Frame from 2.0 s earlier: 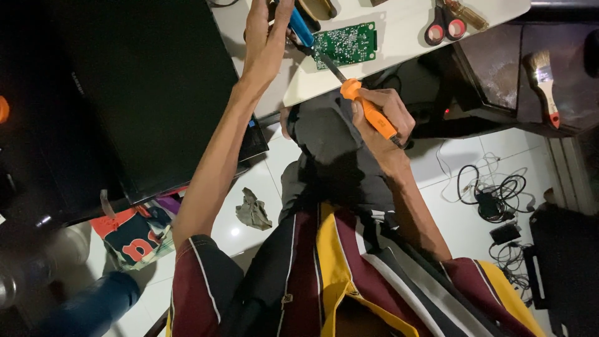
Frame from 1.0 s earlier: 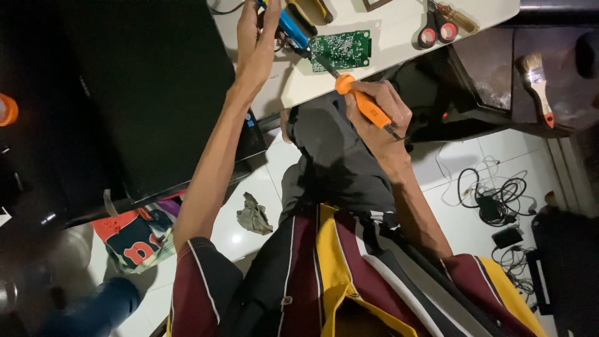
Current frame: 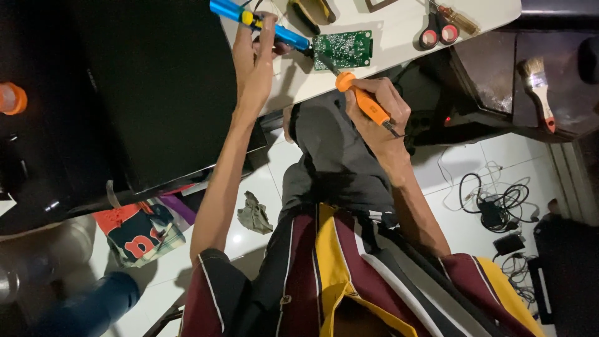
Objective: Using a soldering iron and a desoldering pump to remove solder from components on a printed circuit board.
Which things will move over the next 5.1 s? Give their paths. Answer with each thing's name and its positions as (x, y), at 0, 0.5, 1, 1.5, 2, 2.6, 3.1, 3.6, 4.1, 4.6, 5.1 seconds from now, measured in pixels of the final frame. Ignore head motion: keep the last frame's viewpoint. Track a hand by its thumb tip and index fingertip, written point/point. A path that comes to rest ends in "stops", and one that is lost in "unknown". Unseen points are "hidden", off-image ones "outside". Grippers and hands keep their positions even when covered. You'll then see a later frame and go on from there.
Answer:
orange soldering iron: (357, 92) (357, 91) (358, 91) (358, 91) (358, 91) (360, 90) (359, 90) (360, 91) (359, 93) (389, 78) (364, 52)
blue desoldering pump: (261, 24) (258, 41) (258, 42) (258, 42) (258, 43) (260, 43) (260, 43) (262, 44) (265, 45) (226, 30) (232, 19)
left hand: (272, 28)/(278, 17) (262, 41)/(271, 34) (262, 43)/(270, 35) (262, 44)/(271, 35) (262, 44)/(270, 35) (264, 45)/(272, 37) (264, 46)/(271, 36) (267, 44)/(274, 36) (271, 46)/(278, 35) (222, 31)/(237, 13) outside/(211, 16)
right hand: (352, 91)/(358, 83) (351, 91)/(356, 82) (351, 89)/(358, 80) (352, 88)/(358, 80) (351, 89)/(358, 82) (354, 88)/(360, 80) (353, 88)/(359, 81) (353, 89)/(359, 80) (353, 91)/(360, 82) (368, 99)/(386, 71) (344, 81)/(352, 63)

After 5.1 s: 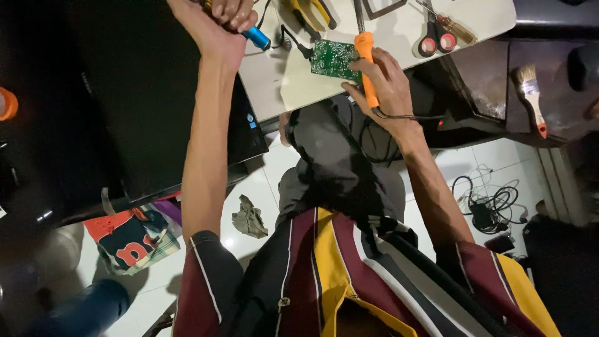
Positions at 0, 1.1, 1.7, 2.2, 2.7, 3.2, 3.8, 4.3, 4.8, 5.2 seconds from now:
orange soldering iron: (366, 56) (360, 20) (359, 21) (359, 22) (371, 42) (318, 63) (311, 60) (314, 58) (307, 56) (383, 59)
blue desoldering pump: (239, 22) (248, 26) (254, 27) (251, 27) (252, 30) (252, 32) (253, 32) (244, 29) (249, 30) (275, 23)
green circuit board: (337, 60) (340, 48) (339, 49) (337, 47) (347, 40) stops
left hand: outside/(217, 19) outside/(232, 23) outside/(241, 24) outside/(237, 24) outside/(237, 15) outside/(232, 18) outside/(232, 18) outside/(225, 15) outside/(228, 17) outside/(260, 4)
right hand: (345, 84)/(354, 66) (366, 56)/(354, 33) (364, 58)/(352, 33) (363, 57)/(352, 34) (347, 64)/(359, 53) (295, 75)/(306, 74) (294, 71)/(301, 68) (299, 75)/(304, 71) (292, 74)/(297, 67) (372, 73)/(398, 36)

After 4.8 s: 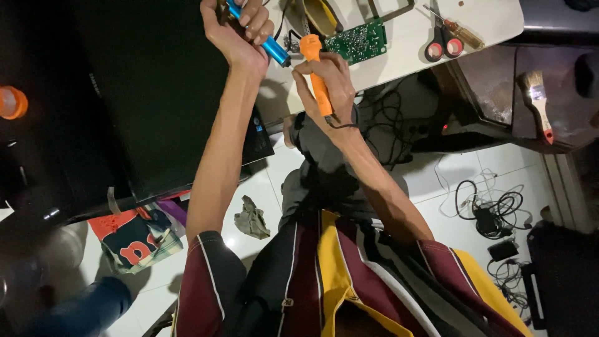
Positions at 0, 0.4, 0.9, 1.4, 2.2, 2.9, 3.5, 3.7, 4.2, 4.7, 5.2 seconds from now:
orange soldering iron: (314, 59) (388, 63) (418, 58) (418, 67) (424, 68) (423, 68) (388, 78) (395, 80) stops
blue desoldering pump: (256, 31) hidden hidden hidden hidden hidden (262, 23) (251, 18) outside outside (264, 11)
left hand: outside/(235, 18) outside/(268, 6) (281, 1)/(293, 3) (294, 7)/(306, 21) outside outside/(284, 9) outside outside (265, 25)/outside (268, 17)/outside (292, 15)/(279, 22)
right hand: (297, 76)/(303, 69) (378, 77)/(404, 41) (425, 58)/(420, 49) (427, 62)/(418, 60) (435, 66)/(426, 60) (418, 77)/(425, 58) (370, 88)/(376, 84) (378, 91)/(383, 86) (383, 90)/(387, 86) (379, 88)/(383, 82) (376, 90)/(381, 84)

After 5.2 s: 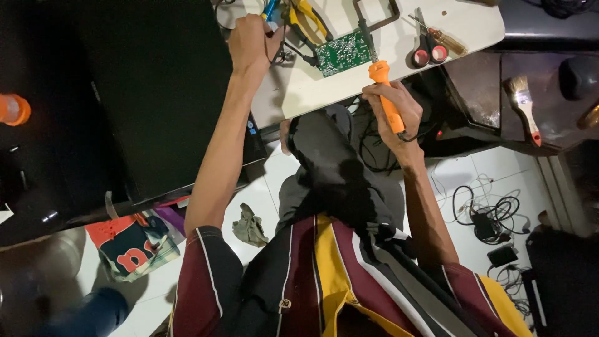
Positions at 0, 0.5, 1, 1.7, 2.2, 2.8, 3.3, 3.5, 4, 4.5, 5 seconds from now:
orange soldering iron: (384, 84) (382, 82) (397, 48) (378, 39) (354, 45) outside outside outside outside outside outside
thin piece of wire: hidden hidden (313, 50) (330, 59) (289, 8) outside outside outside outside hidden hidden
left hand: (284, 30)/(271, 37) (269, 15)/(266, 18) (311, 52)/(310, 50) (321, 65)/(317, 65) (291, 24)/(292, 27) outside/(264, 9) outside/(275, 6) outside/(284, 6) outside/(300, 5) (289, 8)/outside (300, 19)/(305, 17)
right hand: (364, 97)/(369, 91) (364, 96)/(366, 90) (352, 76)/(376, 69) (343, 58)/(361, 57) (343, 71)/(347, 57) (450, 2)/outside outside outside outside outside (378, 3)/outside

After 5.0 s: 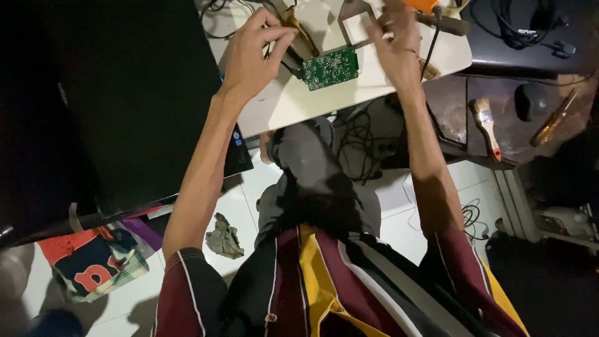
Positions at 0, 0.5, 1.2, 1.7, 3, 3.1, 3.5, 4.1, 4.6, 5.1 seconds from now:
green circuit board: (330, 68) (333, 72) (339, 74) (344, 76) (349, 72) stops
left hand: (293, 36)/(297, 34) (296, 61)/(294, 53) (302, 73)/(308, 56) (307, 78)/(304, 69) (325, 81)/(327, 71) (325, 80)/(327, 70) (327, 80)/(329, 70) (328, 77)/(330, 67) (327, 76)/(327, 67) (329, 80)/(329, 72)
right hand: (362, 27)/(369, 19) (344, 84)/(338, 52) (340, 87)/(338, 66) (338, 83)/(345, 67) (343, 83)/(356, 64) (342, 84)/(356, 62) (344, 86)/(356, 63) stops

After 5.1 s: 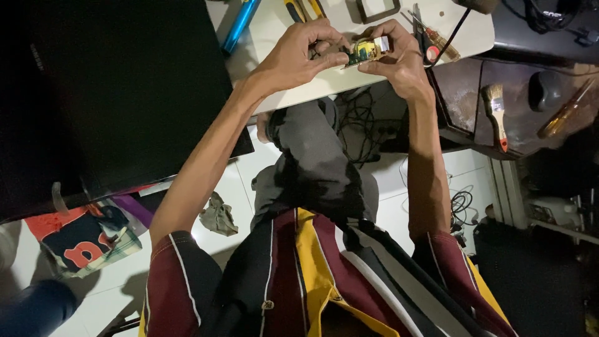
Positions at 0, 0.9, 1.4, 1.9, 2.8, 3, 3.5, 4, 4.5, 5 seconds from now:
orange soldering iron: hidden hidden hidden hidden hidden hidden outside (466, 5) (411, 64) (375, 86)
green circuit board: (367, 51) (352, 46) (339, 50) stops
left hand: (345, 60)/(345, 51) (313, 44)/(309, 34) (301, 52)/(294, 46) (303, 55)/(295, 45) (315, 45)/(316, 46) (314, 48)/(316, 50) (308, 51)/(310, 49) (301, 50)/(296, 51) (301, 53)/(306, 49) (302, 54)/(302, 54)
right hand: (360, 69)/(375, 42) (350, 63)/(359, 22) (340, 66)/(343, 28) (346, 65)/(351, 25) (333, 49)/(335, 47) (334, 50)/(335, 51) outside outside (421, 63)/(416, 56) (377, 84)/(381, 79)

